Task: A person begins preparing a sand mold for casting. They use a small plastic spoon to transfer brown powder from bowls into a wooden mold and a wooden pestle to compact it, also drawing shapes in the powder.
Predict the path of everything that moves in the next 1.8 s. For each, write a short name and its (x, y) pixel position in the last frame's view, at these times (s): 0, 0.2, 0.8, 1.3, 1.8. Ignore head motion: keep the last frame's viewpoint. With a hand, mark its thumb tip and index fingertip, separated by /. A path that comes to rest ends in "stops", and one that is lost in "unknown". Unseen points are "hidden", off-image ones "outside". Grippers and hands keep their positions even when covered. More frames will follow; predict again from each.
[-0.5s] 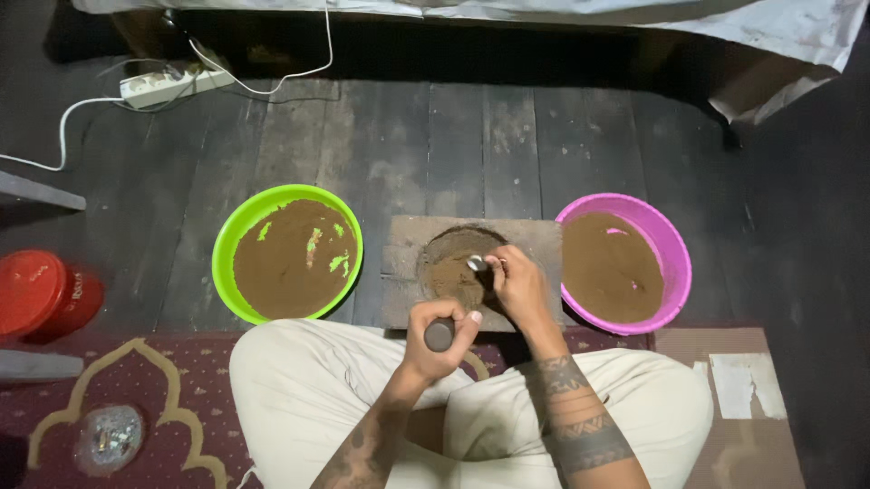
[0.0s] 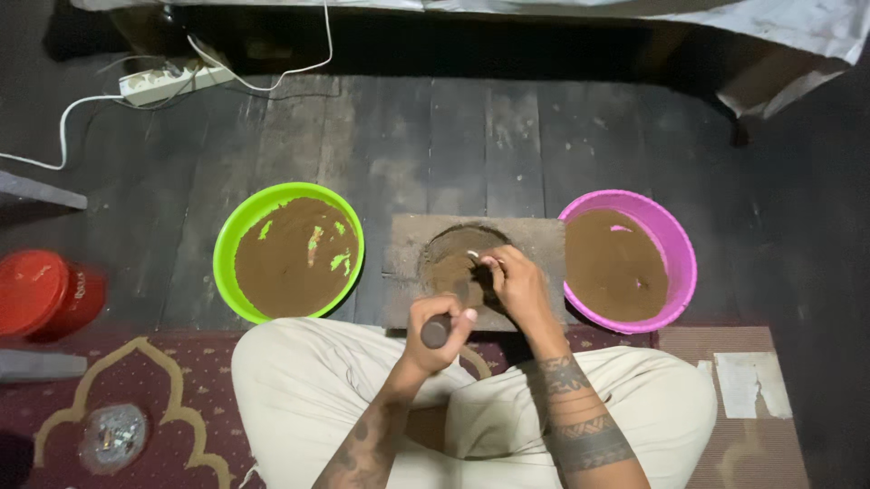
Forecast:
small plastic spoon: (476, 257) (462, 268) (487, 257) (471, 256) (480, 256)
dark wooden pestle: (435, 331) (436, 333) (450, 336) (454, 337) (449, 328)
left hand: (474, 307)/(450, 331) (476, 313)/(451, 341) (489, 316)/(467, 342) (490, 315)/(467, 340) (487, 311)/(461, 331)

